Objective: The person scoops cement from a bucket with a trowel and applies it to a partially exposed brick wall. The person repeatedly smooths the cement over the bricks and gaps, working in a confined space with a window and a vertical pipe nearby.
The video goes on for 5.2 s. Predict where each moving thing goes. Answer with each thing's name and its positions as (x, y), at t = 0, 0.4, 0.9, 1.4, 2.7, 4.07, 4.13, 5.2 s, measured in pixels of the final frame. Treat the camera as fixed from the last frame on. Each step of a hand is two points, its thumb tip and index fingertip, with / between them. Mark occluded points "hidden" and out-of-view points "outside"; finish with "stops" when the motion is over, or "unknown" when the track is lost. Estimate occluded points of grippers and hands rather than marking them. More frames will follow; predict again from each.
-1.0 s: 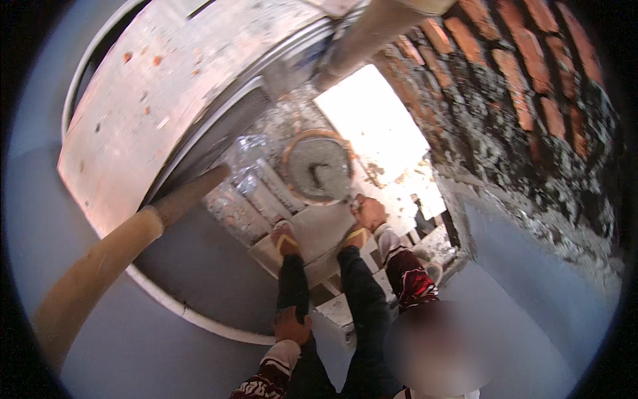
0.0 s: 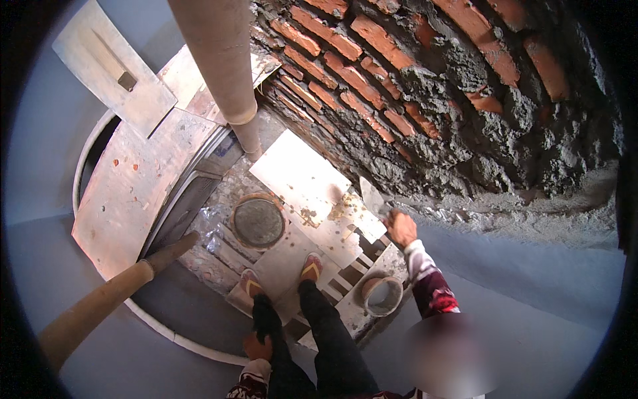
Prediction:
metal trowel: (373, 199) (398, 185) (423, 205) (394, 203) (341, 250) (278, 236) (281, 232) (276, 235)
left hand: (267, 338)/(256, 332) (254, 346)/(241, 343) (263, 336)/(249, 330) (268, 346)/(256, 341) (268, 349)/(256, 343) (277, 347)/(265, 338) stops
right hand: (388, 221)/(396, 219) (409, 213)/(415, 211) (431, 240)/(438, 234) (406, 231)/(407, 231) (369, 262)/(370, 256) (281, 238)/(289, 238) (287, 237)/(296, 235) (286, 250)/(292, 245)

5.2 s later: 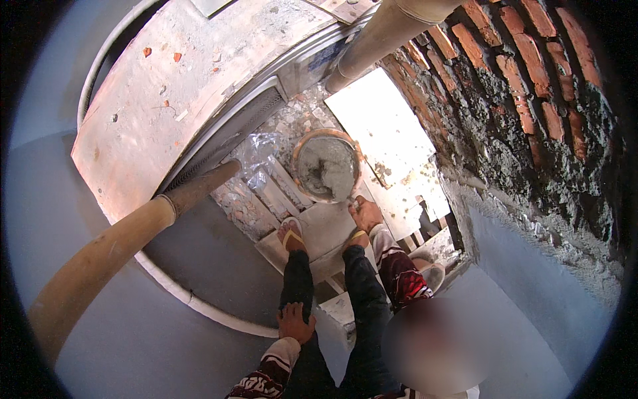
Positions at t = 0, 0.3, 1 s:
metal trowel: (342, 187) (342, 190) (451, 180)
right hand: (351, 208)/(358, 202) (349, 212)/(356, 205) (455, 215)/(452, 216)

